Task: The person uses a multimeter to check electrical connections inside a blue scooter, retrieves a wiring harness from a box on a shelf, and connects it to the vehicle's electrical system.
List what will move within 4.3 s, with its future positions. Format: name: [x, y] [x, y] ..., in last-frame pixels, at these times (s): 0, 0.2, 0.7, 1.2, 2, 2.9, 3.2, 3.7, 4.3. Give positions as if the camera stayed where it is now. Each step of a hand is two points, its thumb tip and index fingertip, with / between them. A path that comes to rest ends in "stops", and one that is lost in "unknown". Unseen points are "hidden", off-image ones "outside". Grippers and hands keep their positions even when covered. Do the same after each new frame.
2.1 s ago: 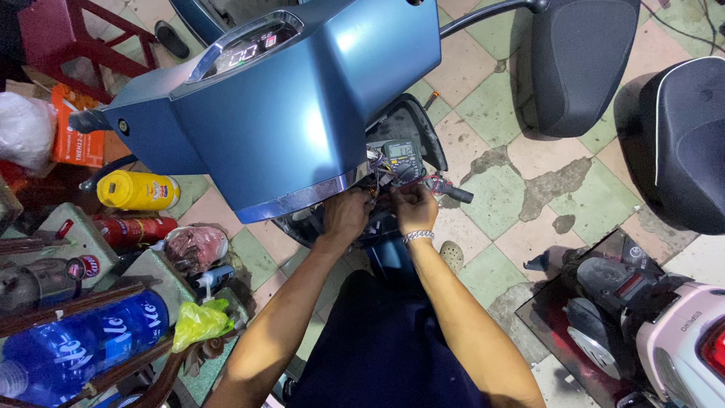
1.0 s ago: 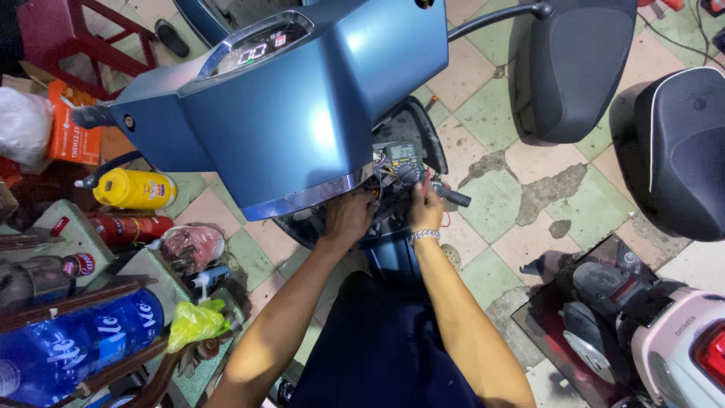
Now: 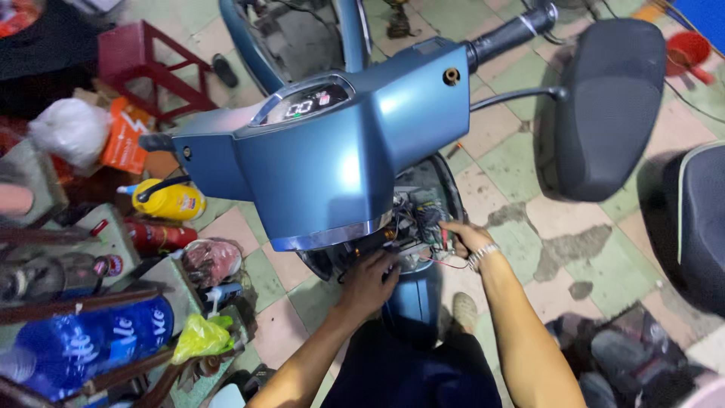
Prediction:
green digital multimeter: [428, 223] [451, 258] [641, 314] [564, 107] outside outside outside outside outside
red test probe: [445, 236] [468, 246] hidden hidden hidden hidden hidden outside [321, 26]
black test probe: hidden hidden hidden hidden [406, 58] outside hidden hidden hidden
left hand: [398, 269]/[397, 259] [402, 302]/[401, 293] [549, 324]/[531, 315] [520, 168]/[517, 171] [413, 52]/[412, 57] outside outside outside/[262, 11] outside/[288, 28]
right hand: [443, 223]/[452, 232] [463, 265]/[471, 281] [564, 342]/[552, 317] [550, 202]/[536, 208] [419, 5]/[413, 22] outside outside outside [308, 41]/[309, 57]

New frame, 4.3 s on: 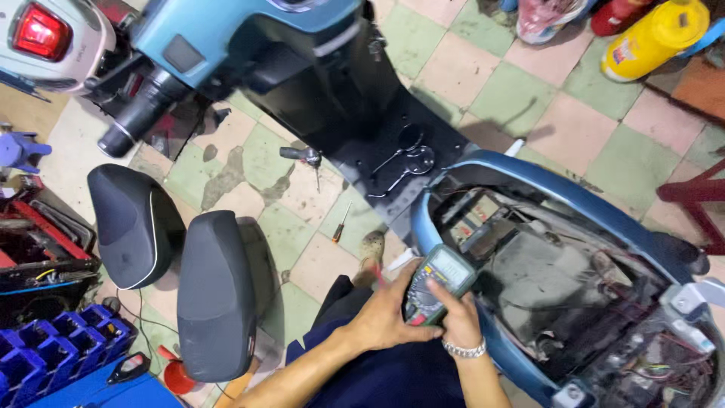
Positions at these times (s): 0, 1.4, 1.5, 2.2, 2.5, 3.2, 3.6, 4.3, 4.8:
green digital multimeter: [437, 286] [296, 148] [299, 148] [345, 230] [404, 286] [554, 290] [609, 371] [619, 348] [673, 366]
yellow-handled screwdriver: hidden [317, 11] [306, 29] [259, 107] [322, 225] [502, 300] [532, 363] [497, 277] [570, 327]
red test probe: [378, 275] hidden hidden hidden hidden hidden outside outside hidden
left hand: [439, 336]/[421, 255] [306, 38]/[311, 31] [349, 35]/[356, 23] [302, 141]/[300, 141] [366, 313]/[396, 268] [523, 328]/[540, 281] [538, 381]/[532, 362] [507, 286]/[505, 258] outside
right hand: [432, 285]/[431, 270] [290, 146]/[300, 142] [293, 145]/[304, 142] [349, 225]/[354, 215] [404, 281]/[415, 273] [535, 397]/[561, 383] [602, 382]/[595, 377] [610, 355]/[618, 365] [632, 364]/[597, 354]

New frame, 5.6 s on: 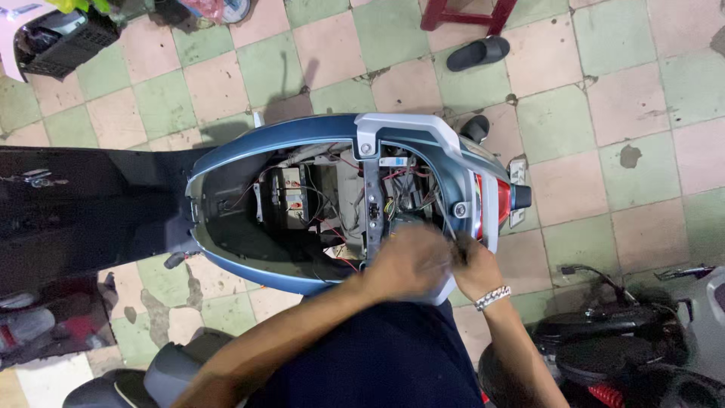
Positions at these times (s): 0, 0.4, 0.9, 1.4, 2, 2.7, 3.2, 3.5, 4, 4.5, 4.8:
yellow-handled screwdriver: [452, 236] [434, 226] [464, 236] [443, 174] [440, 191] [432, 168] hidden hidden hidden hidden hidden
white and blue circuit breaker: [393, 162] [393, 162] [393, 162] [393, 162] [393, 162] [429, 136] [392, 160] stops
left hand: [444, 274]/[441, 251] [383, 177]/[372, 168] [395, 154]/[399, 159] [412, 176]/[410, 170] [375, 209]/[380, 198] [431, 138]/[423, 134] [346, 177]/[344, 175] [353, 180]/[352, 179] [379, 188]/[380, 182] [393, 193]/[396, 170] [403, 195]/[399, 169]
right hand: [451, 250]/[452, 242] [443, 237]/[438, 221] [462, 240]/[462, 233] [457, 188]/[449, 173] [450, 200]/[441, 191] [443, 177]/[438, 170] [418, 161]/[426, 148] [415, 156]/[421, 145] [411, 146]/[418, 133] [430, 162]/[450, 163] [448, 191]/[471, 202]

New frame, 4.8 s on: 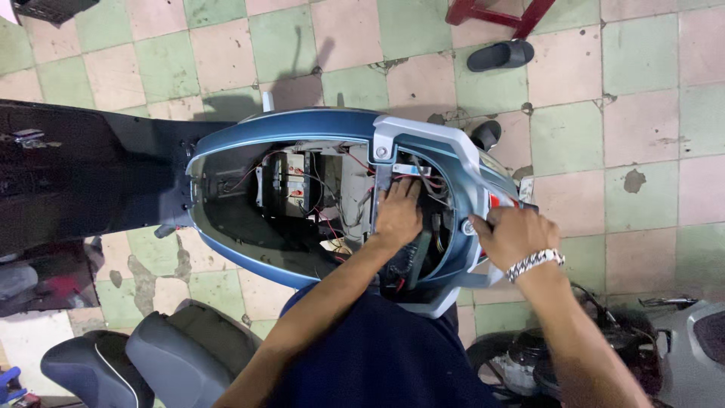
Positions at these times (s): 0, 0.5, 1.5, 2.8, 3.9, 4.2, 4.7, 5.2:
yellow-handled screwdriver: hidden hidden [413, 261] [244, 227] hidden hidden hidden hidden
small black box: hidden hidden [363, 264] [238, 207] hidden hidden hidden hidden
black test probe: hidden hidden hidden hidden hidden hidden [288, 262] [302, 267]
left hand: [417, 210]/[416, 182] [420, 206]/[412, 174] [355, 242]/[372, 257] [231, 218]/[232, 216] [315, 267]/[320, 263] [310, 261]/[309, 254] [273, 290]/[270, 261] [295, 271]/[301, 257]
right hand: [470, 221]/[492, 234] [484, 250]/[491, 255] [412, 276]/[410, 280] [231, 240]/[241, 230] [323, 284]/[320, 273] [331, 266]/[320, 237] [290, 271]/[290, 269] [308, 299]/[322, 249]

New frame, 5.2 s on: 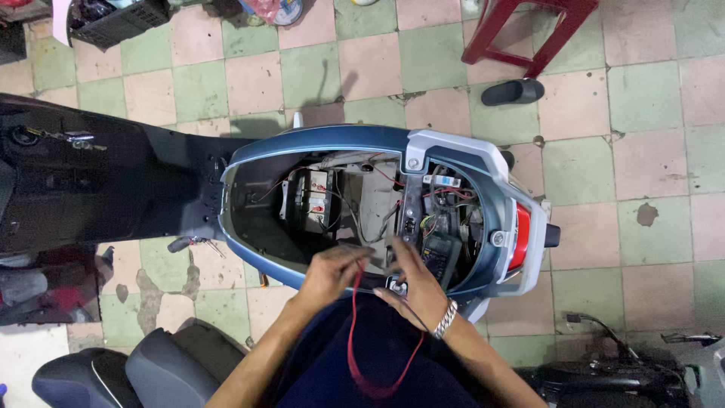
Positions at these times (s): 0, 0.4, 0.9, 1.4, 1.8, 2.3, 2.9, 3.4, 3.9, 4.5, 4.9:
green digital multimeter: [439, 258] [439, 258] [439, 258] [422, 262] stops
red test probe: [360, 267] [407, 263] [475, 220] [465, 250] [452, 242] [451, 238] [467, 231] [461, 204] stops
black test probe: [368, 261] [391, 264] [412, 189] [369, 231] [391, 258] [395, 258] [345, 249] [368, 195] [412, 192] [419, 196] [418, 195]
left hand: [361, 264]/[367, 249] [406, 268]/[410, 252] [429, 187]/[420, 186] [378, 233]/[375, 236] [422, 275]/[417, 259] [417, 273]/[422, 262] [360, 264]/[350, 262] [378, 201]/[374, 191] [421, 195]/[418, 185] [428, 196]/[428, 188] [425, 196]/[425, 188]
right hand: [377, 292]/[392, 241] [400, 276]/[403, 263] [473, 208]/[477, 205] [439, 254]/[458, 245] [427, 242]/[447, 241] [426, 241]/[445, 241] [463, 229]/[464, 217] [458, 201]/[462, 197] stops

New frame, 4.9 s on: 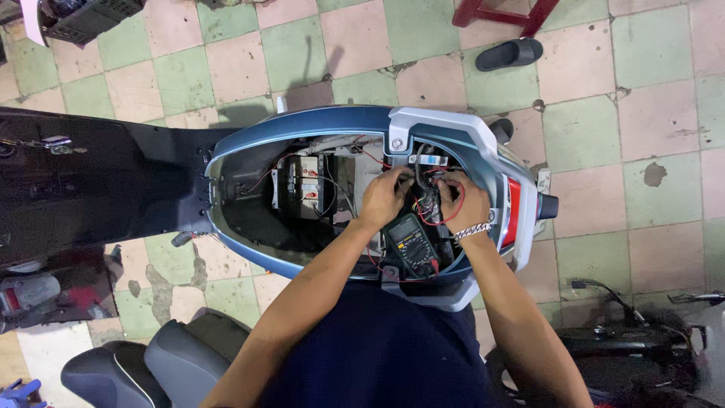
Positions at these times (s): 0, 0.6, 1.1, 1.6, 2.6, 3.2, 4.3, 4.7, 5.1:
red test probe: [446, 182] [453, 202] [406, 207] [442, 182] [453, 168] [456, 164] [433, 196] [429, 190] [429, 191]
black test probe: [402, 181] [381, 208] [371, 220] [350, 211] [386, 176] [397, 175] [402, 187] [381, 190] [381, 189]
left hand: [409, 183]/[409, 173] [393, 201]/[389, 197] [381, 214]/[379, 211] [359, 201]/[362, 199] [383, 189]/[401, 182] [397, 187]/[405, 166] [398, 202]/[401, 176] [390, 197]/[378, 188] [388, 198]/[377, 185]
right hand: [441, 182]/[444, 179] [454, 210]/[457, 198] [412, 214]/[410, 202] [446, 186]/[445, 176] [462, 170]/[462, 164] [464, 166]/[463, 161] [430, 194]/[430, 187] stops

